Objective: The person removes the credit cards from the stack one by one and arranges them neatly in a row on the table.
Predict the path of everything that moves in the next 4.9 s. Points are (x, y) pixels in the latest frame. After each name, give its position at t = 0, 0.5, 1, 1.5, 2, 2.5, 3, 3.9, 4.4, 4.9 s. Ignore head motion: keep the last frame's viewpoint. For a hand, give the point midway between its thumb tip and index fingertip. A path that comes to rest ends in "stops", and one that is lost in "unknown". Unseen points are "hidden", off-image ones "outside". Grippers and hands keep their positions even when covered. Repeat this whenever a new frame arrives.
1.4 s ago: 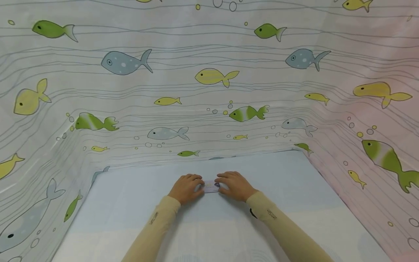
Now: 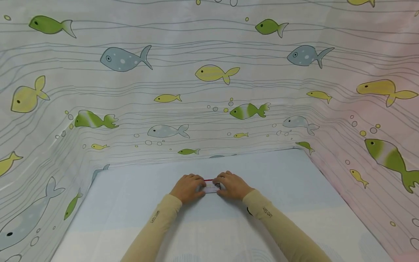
pale lavender card: (210, 186) (210, 187) (211, 187) (211, 185) (210, 185) (210, 186) (210, 185) (202, 185) (192, 189) (179, 198)
left hand: (201, 190) (202, 189) (202, 189) (201, 188) (200, 187) (200, 187) (200, 187) (192, 187) (181, 191) (168, 200)
right hand: (211, 188) (211, 186) (211, 186) (212, 185) (211, 185) (211, 186) (211, 185) (203, 186) (194, 190) (182, 200)

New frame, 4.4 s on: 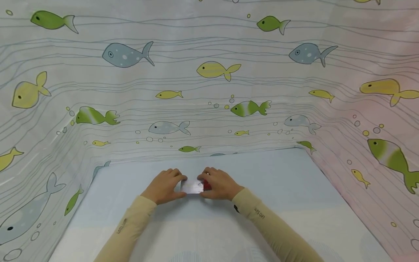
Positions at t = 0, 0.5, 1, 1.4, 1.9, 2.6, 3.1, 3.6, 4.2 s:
pale lavender card: (192, 187) (179, 195) (166, 199) (160, 205) (156, 209) (151, 212) stops
left hand: (182, 188) (168, 197) (154, 201) (148, 207) (144, 211) (140, 214) stops
right hand: (195, 188) (182, 197) (168, 202) (161, 207) (158, 210) (153, 213) stops

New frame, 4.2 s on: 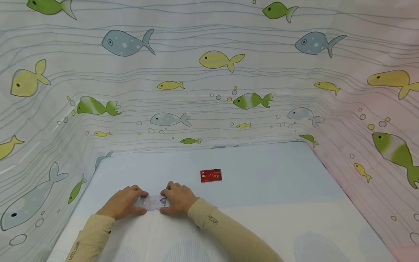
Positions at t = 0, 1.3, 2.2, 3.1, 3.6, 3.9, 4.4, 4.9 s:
left hand: (142, 205) (171, 185) (195, 174) (201, 176) stops
right hand: (156, 203) (184, 182) (209, 173) stops

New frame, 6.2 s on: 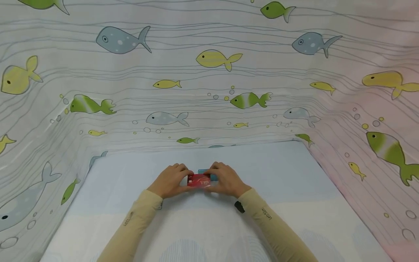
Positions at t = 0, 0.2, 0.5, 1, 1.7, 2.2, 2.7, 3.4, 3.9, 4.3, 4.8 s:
red VIP card: (199, 180) (198, 182) (195, 185) (188, 190) (182, 195) (179, 199) stops
left hand: (189, 183) (187, 185) (184, 187) (177, 193) (170, 198) (168, 201) (165, 203) stops
right hand: (200, 183) (198, 185) (196, 187) (189, 193) (182, 198) (179, 201) stops

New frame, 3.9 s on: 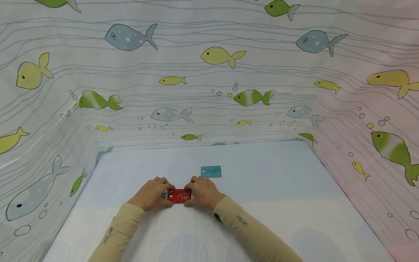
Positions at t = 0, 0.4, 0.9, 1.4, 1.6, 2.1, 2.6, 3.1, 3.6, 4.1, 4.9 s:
left hand: (168, 198) (168, 197) (167, 198) (168, 198) (170, 196) (176, 187) (185, 181) (194, 177) (199, 174) stops
right hand: (180, 199) (180, 198) (180, 198) (180, 198) (181, 197) (187, 188) (203, 179) (217, 174) (217, 174) (213, 174) (212, 174)

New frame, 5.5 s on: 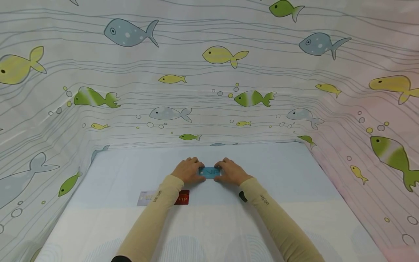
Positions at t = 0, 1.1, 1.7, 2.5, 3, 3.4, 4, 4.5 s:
blue VIP card: (209, 172) (210, 172) (210, 174) (209, 181) (207, 186) (208, 190) (206, 193) (206, 195)
left hand: (200, 174) (201, 174) (200, 175) (199, 183) (197, 187) (198, 190) (197, 194) (196, 196)
right hand: (211, 174) (211, 173) (212, 176) (212, 183) (210, 189) (210, 192) (208, 196) (207, 197)

